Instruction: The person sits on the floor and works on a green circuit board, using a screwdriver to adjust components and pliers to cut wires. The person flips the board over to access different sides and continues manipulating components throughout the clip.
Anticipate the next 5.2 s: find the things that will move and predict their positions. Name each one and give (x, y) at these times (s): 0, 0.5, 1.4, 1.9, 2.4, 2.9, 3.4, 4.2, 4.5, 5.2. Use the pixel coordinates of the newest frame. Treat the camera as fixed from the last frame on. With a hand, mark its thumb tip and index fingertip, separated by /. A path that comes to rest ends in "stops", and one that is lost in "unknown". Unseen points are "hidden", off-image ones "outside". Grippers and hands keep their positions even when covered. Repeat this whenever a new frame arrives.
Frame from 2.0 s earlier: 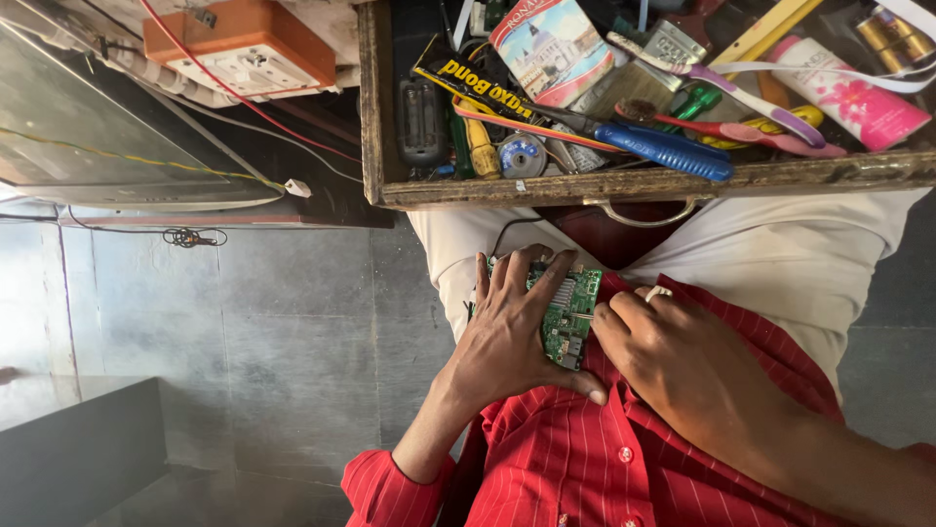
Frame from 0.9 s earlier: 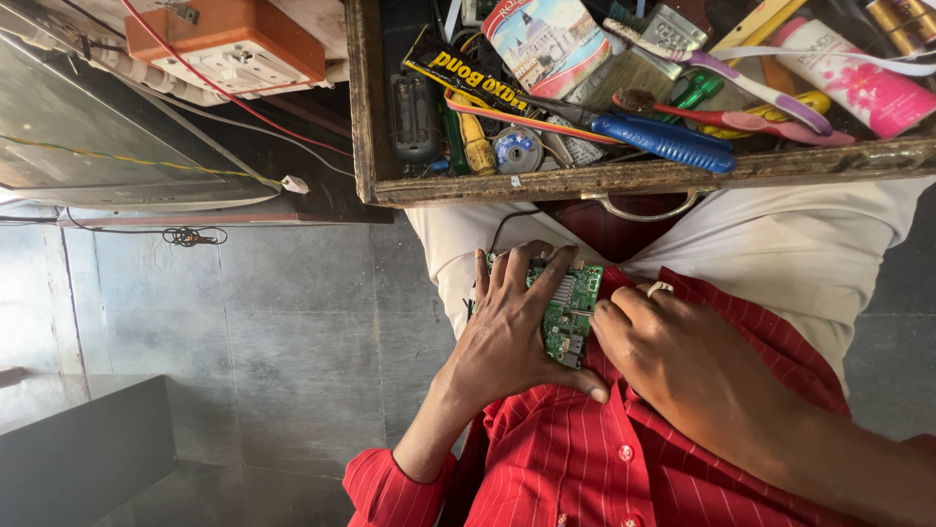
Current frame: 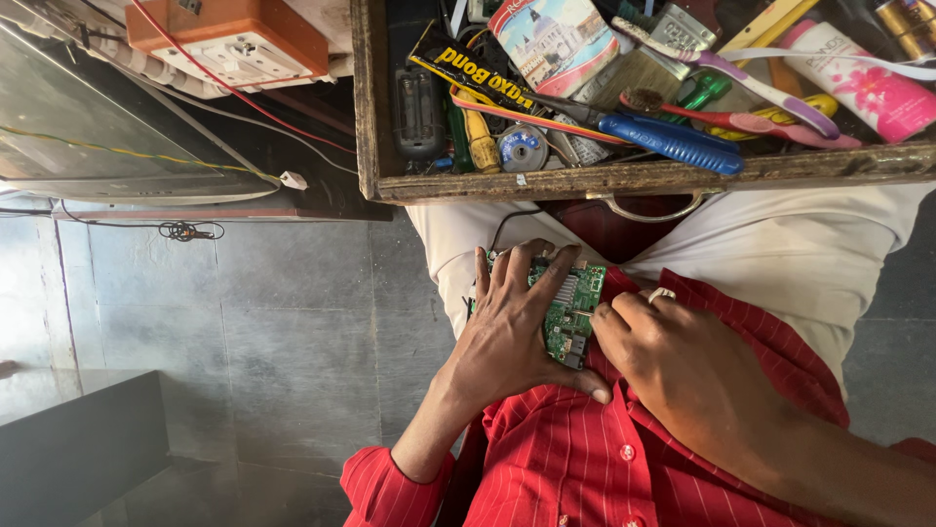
green circuit board: (557, 305) (551, 320) (554, 323) (547, 312) (540, 309) (537, 308) (535, 307) (532, 306) (507, 311) (395, 116)
thin metal tweezers: (585, 313) (603, 304) (590, 327) (593, 337) (589, 337) (586, 335) (586, 334) (583, 331) (569, 337) (535, 132)
left hand: (605, 406)/(567, 243) (588, 417)/(562, 254) (579, 424)/(575, 259) (586, 419)/(565, 247) (593, 424)/(566, 244) (598, 419)/(562, 243) (595, 421)/(563, 245) (586, 401)/(559, 243) (581, 390)/(533, 245) (562, 209)/outside
right hand: (629, 353)/(608, 325) (632, 333)/(636, 302) (617, 356)/(610, 319) (624, 380)/(608, 340) (620, 378)/(606, 335) (616, 378)/(601, 336) (621, 378)/(601, 338) (611, 368)/(598, 325) (600, 380)/(584, 330) (595, 179)/(562, 120)

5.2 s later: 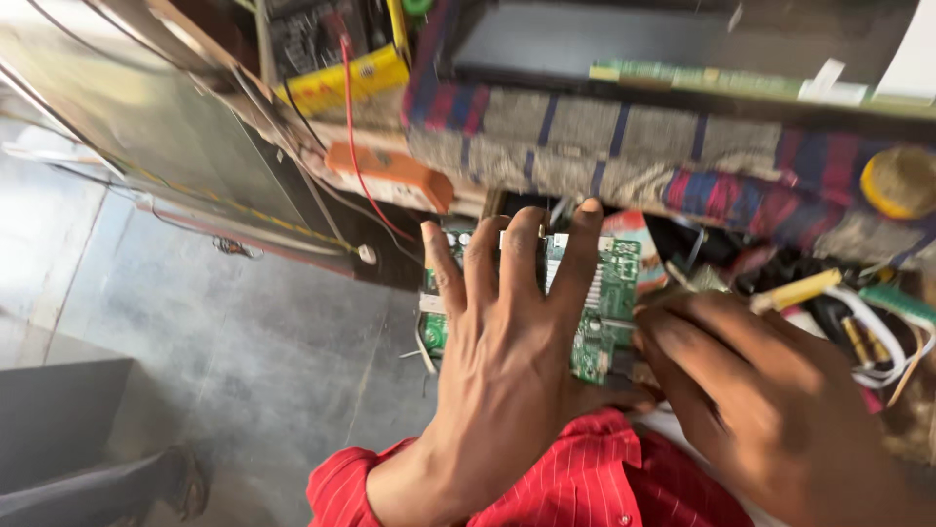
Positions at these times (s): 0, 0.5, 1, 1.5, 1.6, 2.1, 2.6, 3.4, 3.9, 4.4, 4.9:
green circuit board: (538, 303) (562, 203) (569, 195) (570, 190) (571, 189) (567, 193) (574, 194) (556, 425) (569, 494) (585, 484) (590, 480)
thin metal tweezers: (623, 324) (632, 221) (635, 211) (633, 214) (635, 213) (634, 210) (674, 214) hidden hidden hidden hidden
left hand: (641, 397)/(585, 212) (644, 281)/(609, 106) (650, 268)/(613, 106) (650, 261)/(613, 104) (651, 260)/(615, 101) (646, 268)/(614, 107) (654, 277)/(616, 108) (483, 523)/(602, 406) outside/(597, 482) outside/(599, 470) outside/(602, 473)
right hand: (662, 371)/(648, 327) (665, 255)/(654, 211) (659, 240)/(654, 203) (661, 254)/(650, 205) (660, 249)/(652, 205) (660, 249)/(653, 204) (694, 225)/(695, 199) (630, 469)/(607, 405) outside/(579, 517) outside/(595, 509) outside/(601, 508)

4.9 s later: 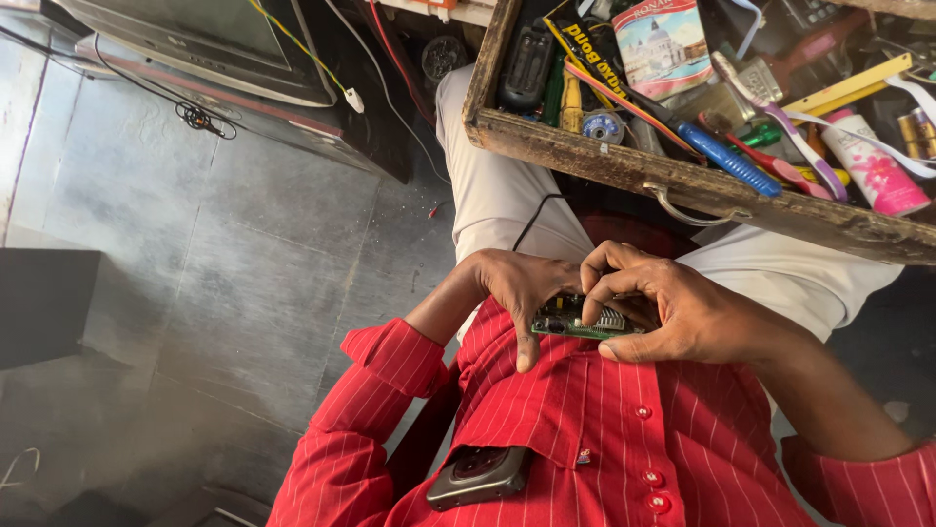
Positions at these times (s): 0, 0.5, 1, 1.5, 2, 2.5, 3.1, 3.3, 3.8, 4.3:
green circuit board: (585, 318) (587, 320) (586, 322) (587, 316) (572, 250) (537, 151) (533, 138) (533, 139) (543, 143) (532, 143)
thin metal tweezers: hidden hidden hidden hidden (620, 270) (623, 190) (600, 161) (604, 157) (609, 160) (594, 170)
left hand: (525, 373)/(593, 327) (525, 373)/(597, 327) (525, 375)/(596, 324) (537, 389)/(632, 305) (591, 347)/(604, 185) (586, 228)/(593, 69) (583, 220)/(586, 71) (586, 223)/(590, 70) (594, 235)/(580, 64) (584, 222)/(587, 73)
right hand: (610, 362)/(597, 332) (615, 365)/(602, 339) (615, 368)/(604, 337) (627, 307)/(613, 286) (641, 314)/(634, 244) (635, 219)/(635, 180) (625, 178)/(618, 157) (631, 185)/(622, 153) (622, 185)/(631, 158) (611, 195)/(610, 171)

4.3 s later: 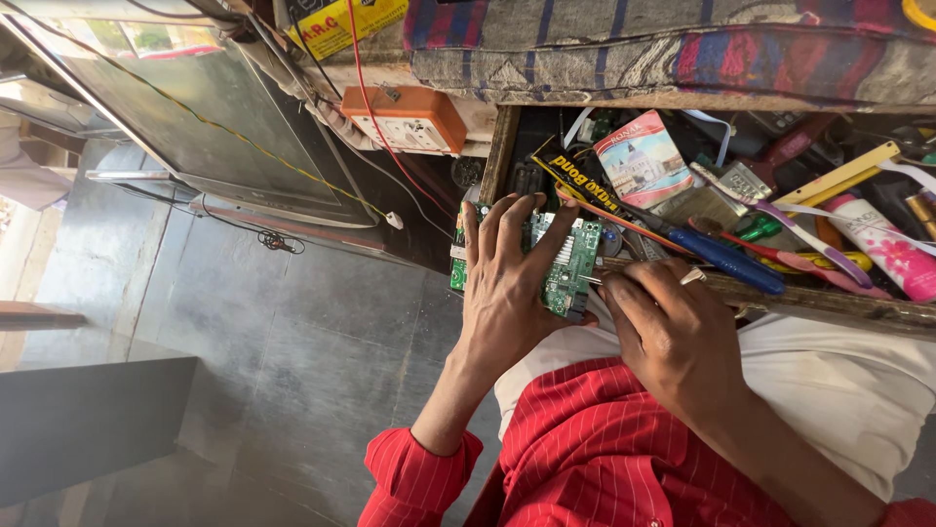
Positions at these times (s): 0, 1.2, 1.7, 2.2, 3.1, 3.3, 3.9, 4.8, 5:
green circuit board: (534, 259) (533, 260) (526, 262) (516, 272) (513, 274) (515, 274) (522, 274) (528, 277) (530, 277)
thin metal tweezers: (594, 280) (588, 275) (622, 303) (627, 293) (634, 283) (632, 281) (623, 285) (638, 284) (639, 284)
left hand: (593, 324)/(573, 202) (591, 308)/(570, 203) (595, 307)/(562, 202) (585, 324)/(549, 209) (562, 303)/(540, 211) (554, 282)/(545, 206) (592, 323)/(557, 204) (580, 296)/(549, 214) (581, 293)/(552, 215)
right hand: (613, 301)/(608, 281) (604, 295)/(600, 276) (612, 281)/(620, 263) (593, 278)/(592, 266) (590, 280)/(598, 270) (592, 277)/(604, 266) (595, 283)/(611, 278) stops

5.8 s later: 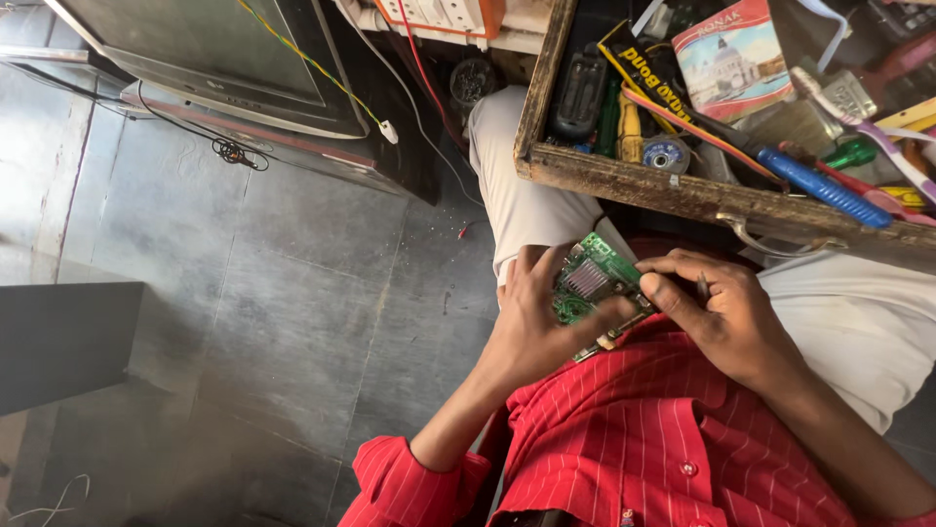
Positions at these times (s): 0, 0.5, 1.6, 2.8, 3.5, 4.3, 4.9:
green circuit board: (597, 293) (591, 296) (588, 300) (618, 304) (630, 313) (630, 283) (641, 296)
left hand: (630, 317)/(581, 243) (598, 293)/(575, 272) (600, 303)/(587, 270) (631, 286)/(618, 252) (627, 289)/(628, 256) (660, 312)/(659, 218) (673, 348)/(647, 225)
right hand: (645, 284)/(640, 268) (627, 303)/(623, 281) (626, 319)/(612, 293) (687, 254)/(656, 233) (701, 252)/(671, 235) (705, 276)/(735, 210) (671, 310)/(668, 288)

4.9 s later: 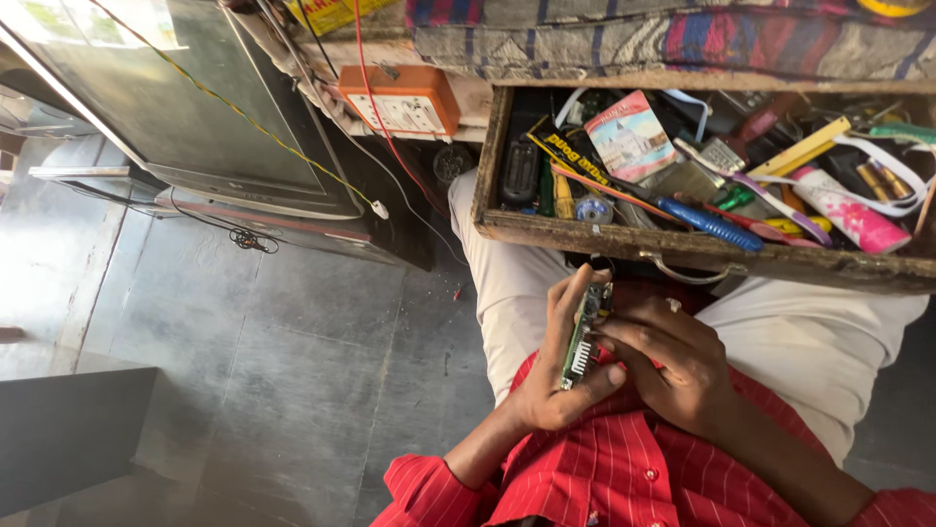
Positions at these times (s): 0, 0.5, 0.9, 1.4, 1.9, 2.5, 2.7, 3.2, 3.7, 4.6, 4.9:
green circuit board: (586, 332) (591, 336) (595, 338) (597, 338) (597, 340) (599, 340) (600, 341) (600, 341) (602, 342) (576, 333) (533, 307)
left hand: (617, 374)/(582, 273) (628, 376)/(585, 275) (631, 376)/(588, 278) (631, 379)/(587, 271) (631, 378)/(588, 273) (631, 380)/(587, 273) (633, 380)/(590, 274) (637, 380)/(589, 274) (643, 375)/(590, 280) (617, 375)/(576, 272) (572, 329)/(558, 245)
right hand: (615, 343)/(606, 323) (611, 351)/(606, 327) (611, 355)/(607, 326) (620, 356)/(613, 327) (613, 350)/(614, 330) (616, 355)/(616, 331) (615, 352)/(615, 328) (612, 364)/(613, 330) (617, 368)/(617, 328) (721, 260)/(722, 246) (725, 197)/(733, 188)

